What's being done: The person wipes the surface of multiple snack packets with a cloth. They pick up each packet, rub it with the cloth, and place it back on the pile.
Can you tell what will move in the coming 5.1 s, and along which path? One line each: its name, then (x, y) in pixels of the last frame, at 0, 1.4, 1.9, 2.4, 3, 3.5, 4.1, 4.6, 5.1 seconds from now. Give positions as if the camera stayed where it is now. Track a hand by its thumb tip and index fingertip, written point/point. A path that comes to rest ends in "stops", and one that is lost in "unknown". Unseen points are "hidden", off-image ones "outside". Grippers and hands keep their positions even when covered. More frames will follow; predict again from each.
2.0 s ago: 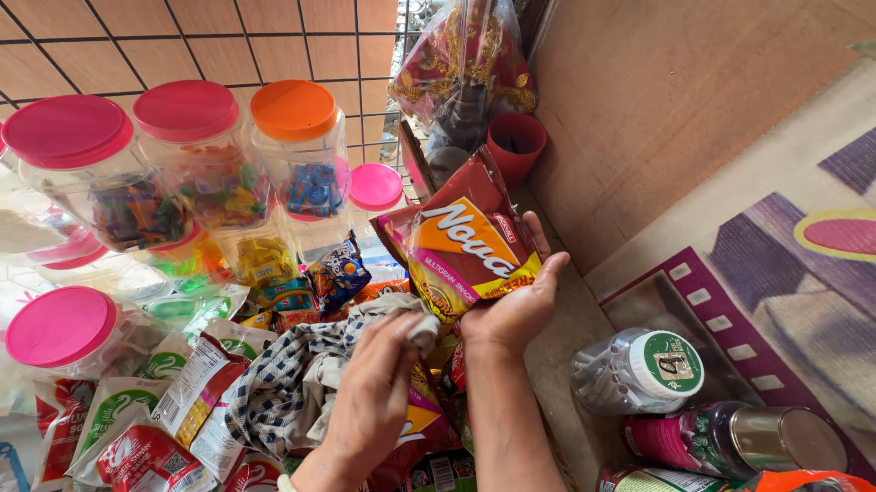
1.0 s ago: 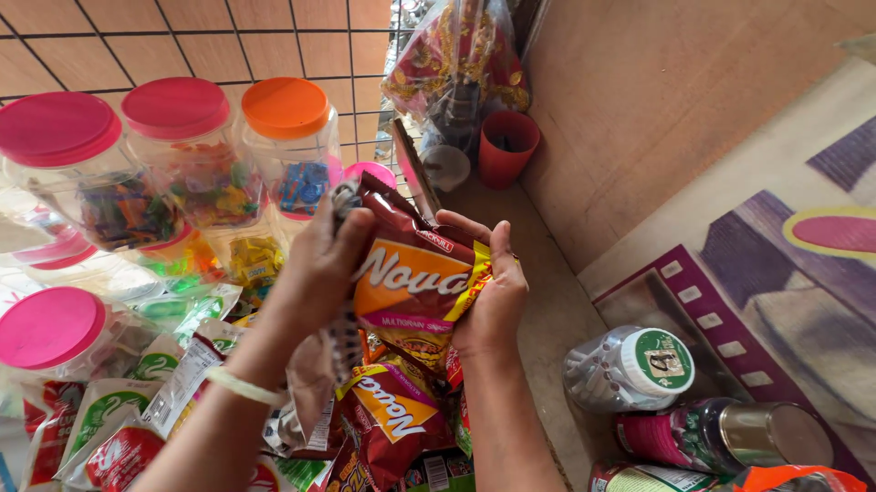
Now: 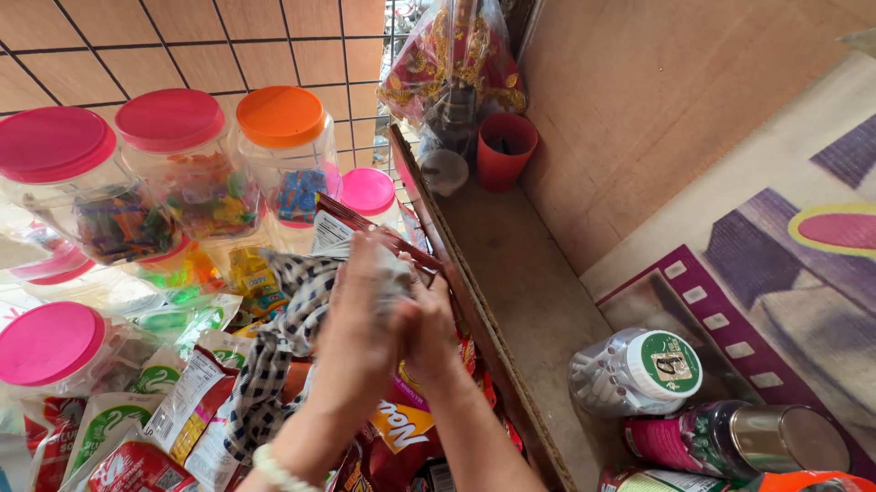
checkered cloth: (290, 342) (282, 394) (302, 361) (283, 311) (285, 328) (293, 329) (321, 321) (316, 351) (289, 349)
maroon Nova snack packet: (363, 246) (357, 299) (338, 268) (379, 279) (384, 289) (376, 283) (372, 317) (380, 297) (394, 283)
left hand: (382, 287)/(357, 236) (307, 300)/(309, 280) (332, 299)/(285, 257) (378, 322)/(347, 254) (382, 306)/(390, 269) (381, 323)/(406, 293) (321, 262)/(326, 239) (307, 280)/(298, 256) (324, 323)/(310, 291)
right hand: (413, 267)/(403, 252) (429, 250)/(395, 248) (366, 278)/(375, 238) (394, 278)/(372, 258) (399, 292)/(375, 255) (394, 294)/(365, 253) (395, 302)/(375, 266) (429, 270)/(396, 259) (447, 261)/(420, 247)

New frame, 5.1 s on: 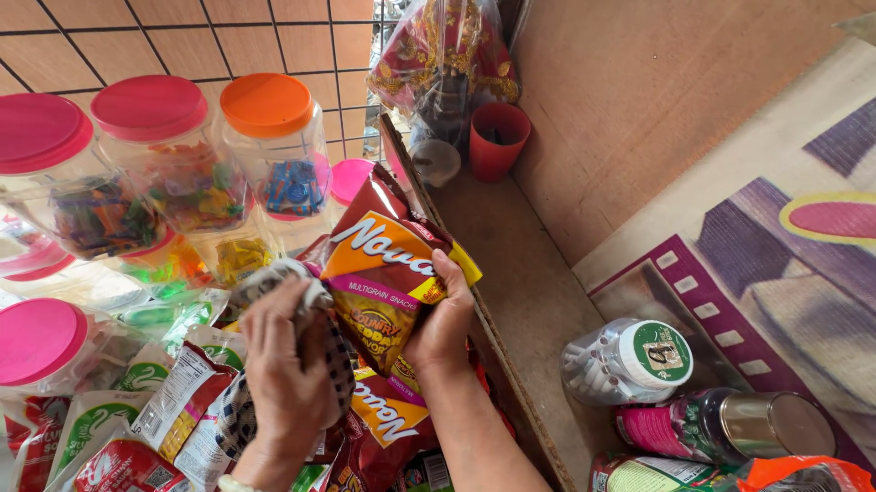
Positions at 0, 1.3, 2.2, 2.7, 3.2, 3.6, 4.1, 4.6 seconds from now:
checkered cloth: (281, 342) (298, 357) (267, 361) (304, 361) (298, 324) (267, 383) (295, 318) (294, 323)
maroon Nova snack packet: (387, 273) (390, 269) (372, 283) (358, 297) (350, 312) (341, 308) (320, 254) (339, 276)
left hand: (316, 314)/(301, 282) (277, 315)/(280, 268) (230, 296)/(218, 270) (304, 242)/(302, 226) (298, 231)/(273, 195) (248, 250)/(287, 261) (317, 296)/(282, 258) (318, 247)/(288, 193)
right hand: (442, 250)/(413, 237) (453, 245)/(418, 230) (430, 248)/(404, 237) (407, 254)/(369, 239) (376, 272)/(341, 248) (403, 259)/(364, 250) (346, 279)/(350, 251) (379, 274)/(358, 254)

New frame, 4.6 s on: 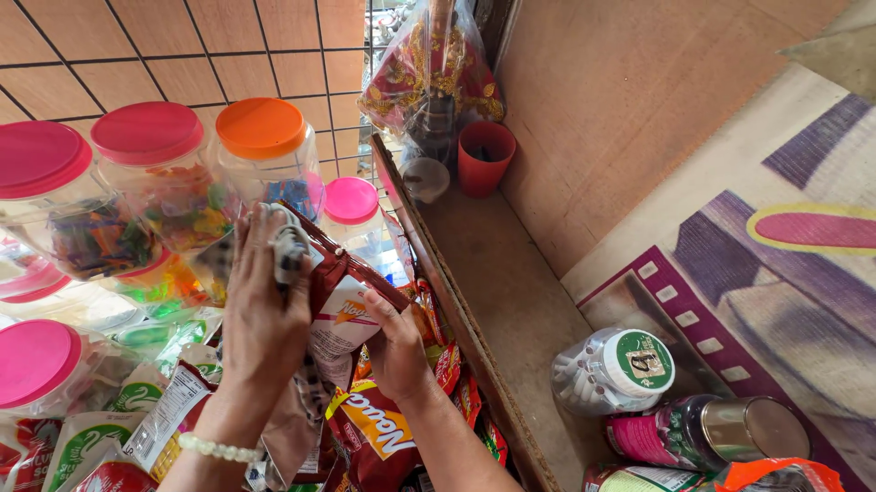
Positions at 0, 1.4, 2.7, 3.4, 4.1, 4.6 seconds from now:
checkered cloth: (290, 342) (287, 377) (301, 326) (279, 360) (290, 362) (279, 351)
maroon Nova snack packet: (335, 294) (342, 293) (376, 274) (385, 267) (376, 267) (378, 269)
left hand: (314, 267)/(284, 215) (272, 287)/(248, 276) (312, 305)/(298, 248) (354, 381)/(356, 327) (374, 384)/(386, 337) (329, 363)/(326, 306)
right hand: (374, 292)/(354, 272) (429, 257)/(382, 262) (405, 281)/(387, 257) (425, 267)/(395, 251) (417, 272)/(397, 250) (417, 268)/(390, 251)

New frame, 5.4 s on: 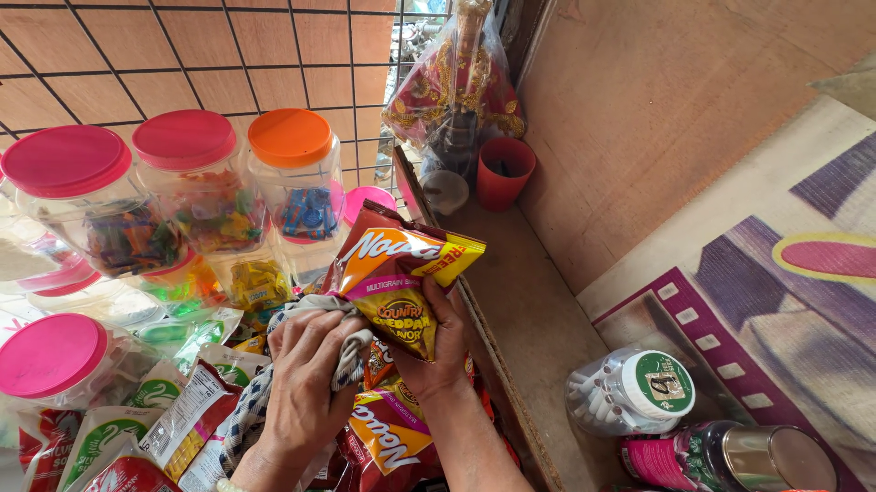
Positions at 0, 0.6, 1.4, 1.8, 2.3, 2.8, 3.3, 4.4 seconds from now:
checkered cloth: (301, 355) (244, 357) (230, 436) (256, 358) (275, 284) (284, 276) (296, 291) (295, 287)
maroon Nova snack packet: (397, 273) (392, 278) (376, 321) (384, 329) stops
maroon Nova snack packet: (196, 421) (198, 434) (199, 443) (299, 329) (361, 323) (357, 315) (378, 307) (331, 283)
left hand: (357, 374)/(362, 320) (168, 297)/(187, 297) (220, 382)/(191, 363) (197, 312)/(188, 287) (334, 337)/(312, 278) (334, 313)/(318, 252) (372, 320)/(357, 264) (360, 322)/(340, 268)
right hand: (432, 278)/(407, 260) (384, 305)/(404, 256) (317, 366)/(321, 319) (309, 361)/(307, 297) (396, 295)/(361, 290) (385, 293)/(364, 285) (387, 303)/(381, 284) (389, 291)/(347, 284)

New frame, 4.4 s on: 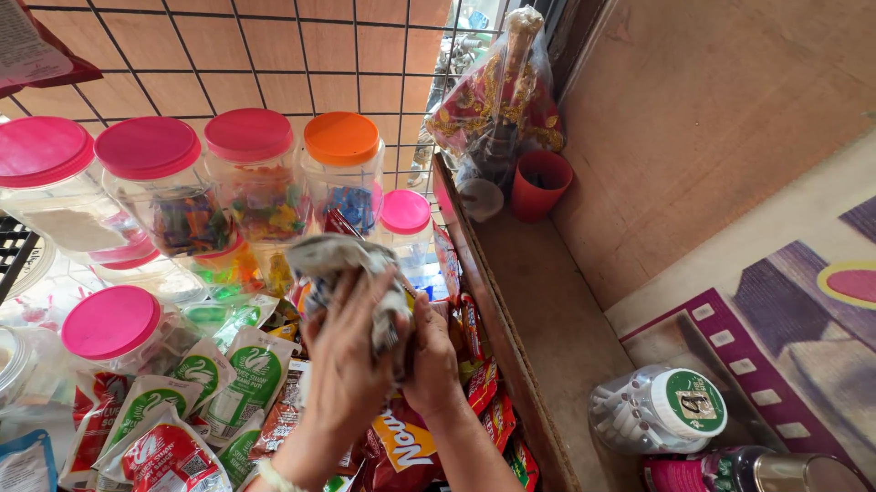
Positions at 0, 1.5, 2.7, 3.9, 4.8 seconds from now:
checkered cloth: (345, 280) (339, 365) (341, 344) (384, 381) (355, 308)
maroon Nova snack packet: (376, 280) (421, 292) (410, 317) (441, 278) (419, 298)
left hand: (401, 320)/(388, 266) (313, 285)/(311, 291) (355, 282)/(352, 285) (432, 387)/(401, 335) (374, 305)/(370, 270)
right hand: (427, 293)/(387, 284) (482, 277)/(451, 266) (491, 279)/(438, 260) (490, 278)/(468, 265) (422, 298)/(439, 272)

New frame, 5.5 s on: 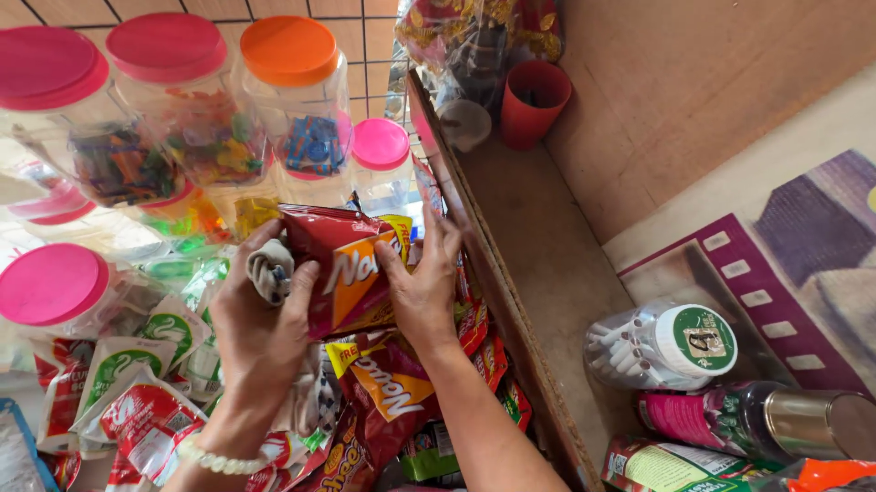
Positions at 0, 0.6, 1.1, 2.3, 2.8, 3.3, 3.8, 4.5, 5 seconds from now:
checkered cloth: (290, 328) (304, 293) (298, 303) (264, 347) (294, 321) (291, 327) (313, 324) (252, 360) (311, 314)
maroon Nova snack packet: (349, 271) (364, 297) (366, 295) (282, 242) (337, 249) (337, 252) (375, 238) (304, 268) (344, 232)
left hand: (314, 266)/(281, 225) (336, 246)/(310, 193) (326, 271)/(317, 233) (268, 281)/(212, 226) (390, 339)/(346, 253) (395, 332)/(374, 262) (411, 331)/(381, 262) (278, 256)/(253, 257) (380, 300)/(333, 224)
right hand: (377, 243)/(424, 198) (379, 265)/(353, 243) (404, 260)/(365, 222) (366, 251)/(378, 215) (351, 310)/(354, 254) (400, 279)/(360, 247) (442, 234)/(348, 240) (369, 247)/(396, 219) (387, 251)/(379, 204)

